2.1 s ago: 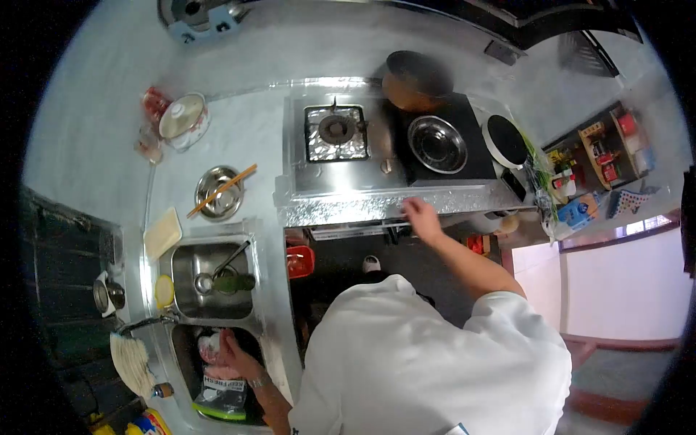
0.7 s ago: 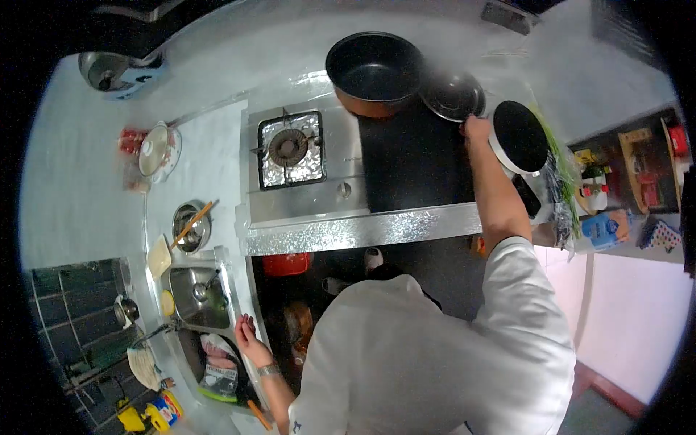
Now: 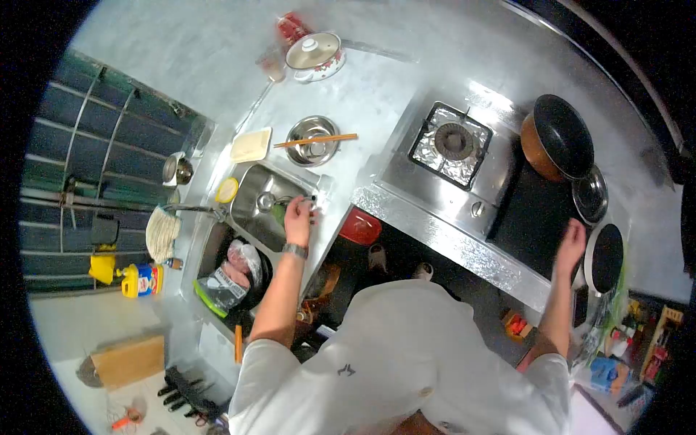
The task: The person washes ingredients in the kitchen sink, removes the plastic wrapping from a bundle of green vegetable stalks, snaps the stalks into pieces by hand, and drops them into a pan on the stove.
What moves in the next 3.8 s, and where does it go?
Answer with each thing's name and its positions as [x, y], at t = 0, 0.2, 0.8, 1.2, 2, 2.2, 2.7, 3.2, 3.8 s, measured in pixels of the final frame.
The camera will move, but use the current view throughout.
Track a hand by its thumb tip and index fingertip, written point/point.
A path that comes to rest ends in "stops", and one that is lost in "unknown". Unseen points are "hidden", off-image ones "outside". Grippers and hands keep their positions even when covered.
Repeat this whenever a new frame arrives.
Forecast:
pair of wooden chopsticks: [315, 140] [315, 140] [304, 144] [430, 123] [594, 191] [594, 192] [589, 201] stops
steel mixing bowl: [312, 141] [312, 141] [312, 141] [313, 144] [375, 182] [400, 199] [418, 240] [388, 288] [249, 265]
left hand: [305, 201]/[305, 199] [300, 169]/[300, 175] [297, 158]/[302, 164] [297, 160]/[299, 159] [348, 203]/[351, 200] [371, 217]/[373, 213] [385, 253]/[386, 250] [365, 293]/[367, 295] [244, 287]/[245, 291]
right hand: [573, 223]/[571, 220] [463, 200]/[466, 193] [332, 150]/[333, 142] [432, 166]/[435, 159] [589, 212]/[594, 209] [589, 215]/[595, 212] [523, 283]/[522, 276] [402, 316]/[398, 317] [386, 319]/[390, 312]

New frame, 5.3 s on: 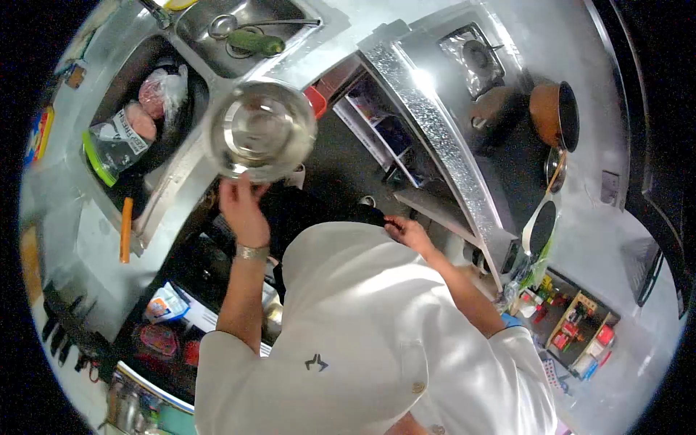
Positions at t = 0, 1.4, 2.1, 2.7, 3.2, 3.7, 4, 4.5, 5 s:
steel mixing bowl: [262, 132] [344, 186] [341, 182] [353, 157] [396, 93] [390, 96] hidden hidden hidden
left hand: [240, 173]/[246, 171] [335, 205]/[336, 207] [330, 200]/[330, 203] [339, 172]/[338, 172] [382, 99]/[381, 96] [374, 102]/[372, 100] [358, 135]/[355, 134] [341, 183]/[338, 183] [335, 195]/[332, 193]
right hand: [386, 227]/[386, 218] [377, 114]/[378, 113] [379, 101]/[381, 99] [408, 103]/[408, 98] [422, 115]/[419, 111] [411, 114]/[405, 114] [388, 118]/[386, 118] [377, 111]/[376, 112] [372, 117]/[373, 111]

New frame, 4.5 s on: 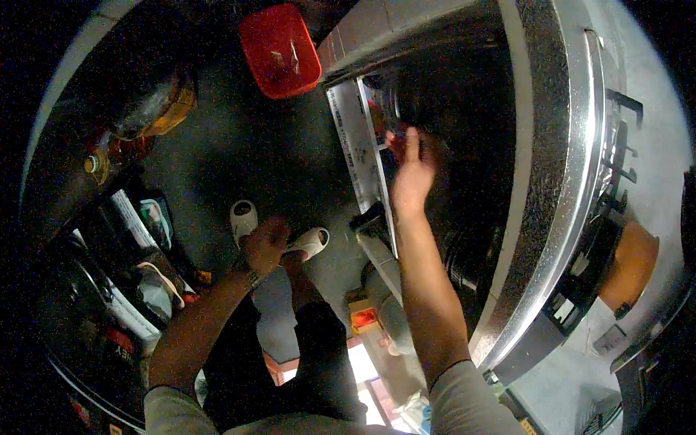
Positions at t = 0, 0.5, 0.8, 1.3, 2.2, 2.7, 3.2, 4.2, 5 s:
bundle of long green stalks: hidden hidden hidden hidden [480, 382] [480, 382] [480, 382] [496, 390] [510, 393]
clear plastic bag with leafy celery: hidden hidden hidden hidden [464, 371] [464, 371] [464, 371] [464, 371] [483, 381]
left hand: [285, 230]/[280, 225] [270, 241]/[266, 235] [233, 294]/[224, 277] [207, 338]/[206, 326] [255, 366]/[256, 349] [311, 372]/[311, 352] [346, 356]/[343, 334] [425, 404]/[423, 392] [540, 418]/[537, 410]
right hand: [408, 134]/[403, 133] [396, 143]/[401, 131] [328, 273]/[338, 255] [333, 360]/[339, 342] [380, 389]/[376, 377] [432, 408]/[429, 399] [481, 407]/[484, 405] [491, 423]/[494, 419] outside/[496, 433]

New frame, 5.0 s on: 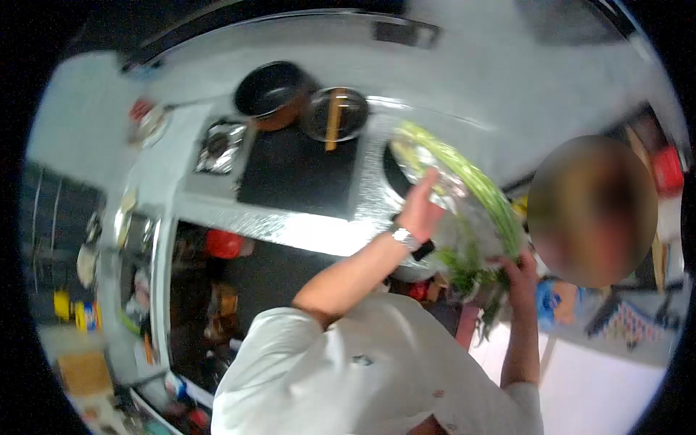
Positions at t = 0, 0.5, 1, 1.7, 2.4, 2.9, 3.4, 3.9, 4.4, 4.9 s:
bundle of long green stalks: [484, 190] [498, 206] [586, 288] [526, 250] [363, 232] [227, 252] [189, 281] [189, 280] stops
clear plastic bag with leafy celery: [451, 223] [408, 185] [478, 198] [487, 237] stops
strip of clear plastic wrap: hidden hidden hidden hidden [313, 202] [173, 241] [149, 286] [153, 282] [156, 274] [155, 270]
left hand: [431, 167]/[446, 166] [371, 137]/[382, 132] [457, 145]/[470, 147] [477, 200]/[481, 197] [313, 205]/[326, 191] [203, 282]/[203, 269] [168, 310]/[164, 299] [171, 304]/[166, 294] [174, 300]/[171, 287] [174, 296]/[171, 290]
right hand: [502, 259]/[503, 245] [522, 279]/[525, 259] [566, 356]/[574, 342] [530, 316]/[539, 303] [406, 314]/[408, 284] [231, 311]/[229, 296] [146, 302]/[153, 300] [147, 299]/[149, 294] [151, 299]/[148, 292] [149, 288]/[152, 288]

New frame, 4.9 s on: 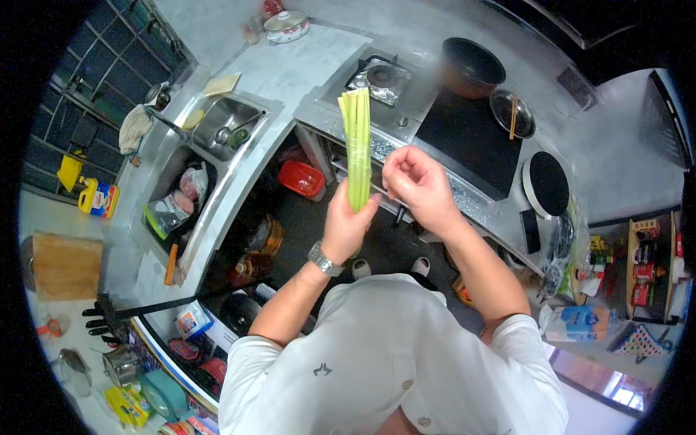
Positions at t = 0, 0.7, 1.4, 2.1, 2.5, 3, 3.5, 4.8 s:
strip of clear plastic wrap: [358, 152] [362, 155] [362, 152] [366, 153] [362, 148] [357, 161] [351, 146] [383, 159]
left hand: [378, 197]/[368, 188] [378, 197]/[369, 177] [377, 190]/[365, 180] [377, 189]/[364, 176] [376, 184]/[365, 177] [371, 199]/[370, 189] [365, 185]/[357, 169] [347, 195]/[345, 172]
right hand: [386, 167]/[385, 169] [377, 185]/[382, 178] [381, 168]/[387, 168] [382, 164]/[384, 165] [377, 170]/[376, 175] [364, 170]/[351, 155] [361, 154]/[365, 146] [400, 166]/[406, 162]

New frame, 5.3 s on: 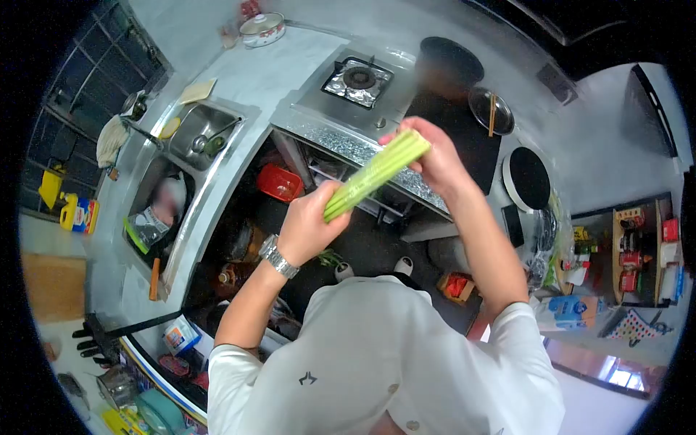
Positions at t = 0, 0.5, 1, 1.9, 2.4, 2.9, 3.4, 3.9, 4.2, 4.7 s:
bundle of long green stalks: [348, 196] [330, 186] [336, 186] [360, 213] [370, 220] [333, 189] [288, 169] [285, 171] [295, 174] [307, 196]
strip of clear plastic wrap: [378, 171] [400, 159] [460, 172] [398, 167] [418, 165] [444, 158] [378, 220] hidden hidden hidden
left hand: [347, 203]/[339, 187] [330, 196]/[323, 185] [331, 198]/[323, 190] [353, 224]/[351, 212] [359, 228]/[360, 215] [338, 200]/[331, 190] [311, 163]/[305, 162] [281, 125]/[282, 131] [267, 133]/[285, 119] [298, 164]/[302, 169]
right hand: [403, 126]/[397, 135] [432, 168]/[433, 174] [510, 142]/[504, 139] [405, 155]/[406, 149] [446, 137]/[446, 144] [478, 165]/[477, 172] [410, 211]/[413, 211] [370, 228]/[361, 224] [357, 231]/[358, 212] [380, 183]/[375, 182]

